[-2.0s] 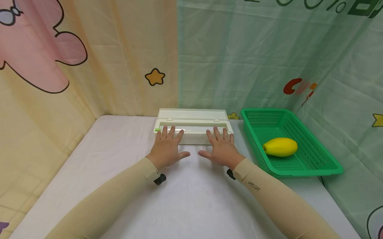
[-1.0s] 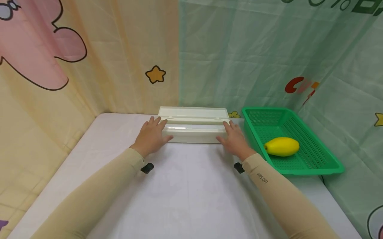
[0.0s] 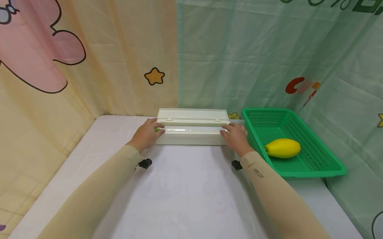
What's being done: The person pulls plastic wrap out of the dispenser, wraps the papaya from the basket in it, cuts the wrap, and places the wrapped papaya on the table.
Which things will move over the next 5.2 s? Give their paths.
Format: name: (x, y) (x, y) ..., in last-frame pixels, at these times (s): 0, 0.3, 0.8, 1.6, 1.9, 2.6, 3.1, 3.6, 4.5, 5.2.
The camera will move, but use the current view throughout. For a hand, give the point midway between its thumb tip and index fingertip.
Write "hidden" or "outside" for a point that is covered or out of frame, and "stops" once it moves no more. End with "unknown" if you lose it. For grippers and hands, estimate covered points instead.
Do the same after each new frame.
clear plastic wrap sheet: (193, 130) (193, 130) (193, 130) (194, 129) (194, 130) (194, 130) (194, 129) (194, 128) (195, 124) (195, 121)
left hand: (162, 129) (162, 130) (162, 129) (162, 127) (162, 126) (163, 131) (162, 127) (162, 123) (160, 116) (158, 109)
right hand: (221, 128) (221, 129) (221, 130) (224, 128) (224, 127) (222, 130) (223, 129) (225, 125) (228, 119) (231, 113)

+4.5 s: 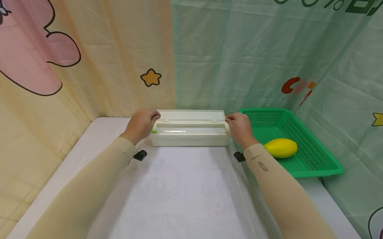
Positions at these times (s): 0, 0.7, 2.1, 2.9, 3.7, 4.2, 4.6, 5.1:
clear plastic wrap sheet: (192, 125) (192, 122) (194, 111) (194, 106) (196, 101) (196, 103) (196, 110) (196, 124)
left hand: (157, 118) (155, 111) (150, 88) (145, 75) (139, 64) (135, 71) (138, 87) (146, 114)
right hand: (225, 120) (228, 114) (238, 94) (246, 81) (255, 72) (259, 80) (260, 92) (253, 117)

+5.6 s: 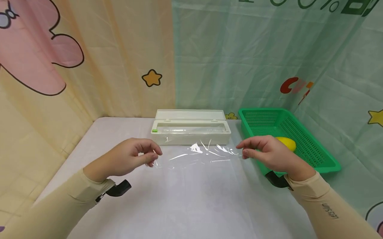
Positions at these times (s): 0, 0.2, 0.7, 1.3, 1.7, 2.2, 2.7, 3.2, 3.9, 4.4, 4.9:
clear plastic wrap sheet: (196, 145) (195, 158) (194, 167) (194, 171) (194, 172) stops
left hand: (156, 158) (157, 172) (162, 177) (162, 183) (161, 192) (159, 197) (158, 197) (157, 194) (159, 189) stops
right hand: (240, 152) (237, 168) (231, 191) (228, 202) (228, 205) (227, 205) (228, 198) (228, 199) (229, 198) (232, 199) (239, 191)

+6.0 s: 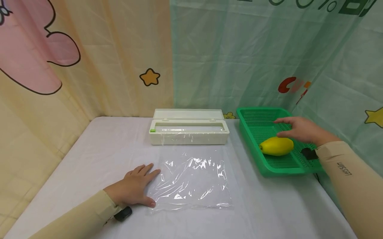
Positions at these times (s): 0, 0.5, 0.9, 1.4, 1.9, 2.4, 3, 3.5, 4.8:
yellow papaya: (277, 146) (277, 147) (277, 146) (274, 145) (274, 144) (275, 138) (271, 128) (248, 128) (193, 160)
right hand: (276, 129) (280, 140) (281, 144) (280, 145) (280, 144) (282, 139) (275, 129) (251, 128) (197, 162)

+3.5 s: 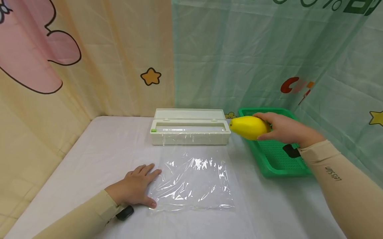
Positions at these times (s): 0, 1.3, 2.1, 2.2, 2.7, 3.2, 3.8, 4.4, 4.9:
yellow papaya: (250, 128) (194, 161) (186, 171) stops
right hand: (253, 128) (198, 163) (190, 172) stops

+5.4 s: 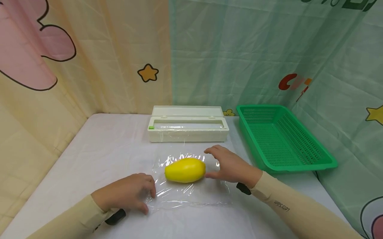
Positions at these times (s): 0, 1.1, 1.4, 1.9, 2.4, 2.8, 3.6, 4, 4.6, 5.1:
clear plastic wrap sheet: (190, 172) (189, 170) (189, 167) (189, 164) (190, 159) stops
left hand: (148, 208) (147, 206) (147, 202) (146, 196) (148, 177) (149, 170) (157, 173) (161, 175) (158, 172) (160, 164)
right hand: (204, 169) (227, 201) (228, 194) (228, 184) (226, 172) (223, 163) stops

